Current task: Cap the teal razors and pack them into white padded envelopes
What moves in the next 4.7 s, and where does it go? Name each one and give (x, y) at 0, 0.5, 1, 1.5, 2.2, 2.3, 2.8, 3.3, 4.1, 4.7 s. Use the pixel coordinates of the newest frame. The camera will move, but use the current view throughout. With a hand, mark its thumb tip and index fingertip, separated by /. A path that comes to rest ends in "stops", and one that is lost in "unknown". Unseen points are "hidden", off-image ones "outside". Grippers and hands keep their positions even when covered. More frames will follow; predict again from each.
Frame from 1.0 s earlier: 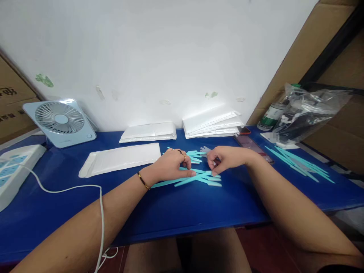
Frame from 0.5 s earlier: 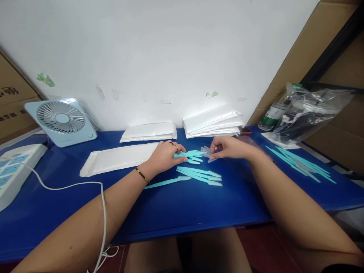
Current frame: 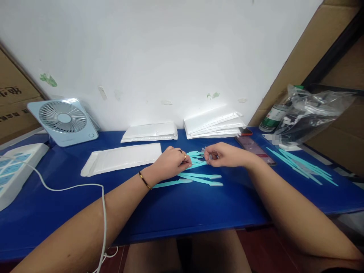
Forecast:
teal razor: (192, 165) (188, 156) hidden hidden hidden hidden hidden hidden hidden hidden
teal razor: (201, 180) (201, 180) (201, 180) (201, 180) (201, 181) (199, 180) (193, 158) hidden hidden hidden
teal razor: (169, 183) (169, 183) (169, 183) (169, 183) (169, 183) (169, 183) (169, 183) (169, 183) (185, 157) (187, 150)
clear razor cap: (216, 177) (216, 177) (216, 177) (214, 170) hidden hidden hidden hidden hidden hidden
clear razor cap: (217, 184) (217, 184) (217, 184) (217, 184) (216, 184) (216, 182) (215, 156) hidden hidden hidden
left hand: (192, 165)/(188, 169) (186, 154)/(184, 158) (186, 156)/(185, 158) (194, 172)/(190, 172) (196, 180)/(190, 177) (195, 178)/(189, 177) (189, 163)/(180, 165) (186, 156)/(181, 153) (186, 158)/(185, 163) (183, 150)/(180, 157)
right hand: (211, 164)/(208, 164) (207, 154)/(207, 152) (212, 156)/(210, 155) (214, 173)/(212, 172) (220, 190)/(217, 181) (218, 188)/(217, 182) (213, 158)/(214, 159) (215, 153)/(215, 153) (210, 151)/(205, 151) (207, 146)/(205, 147)

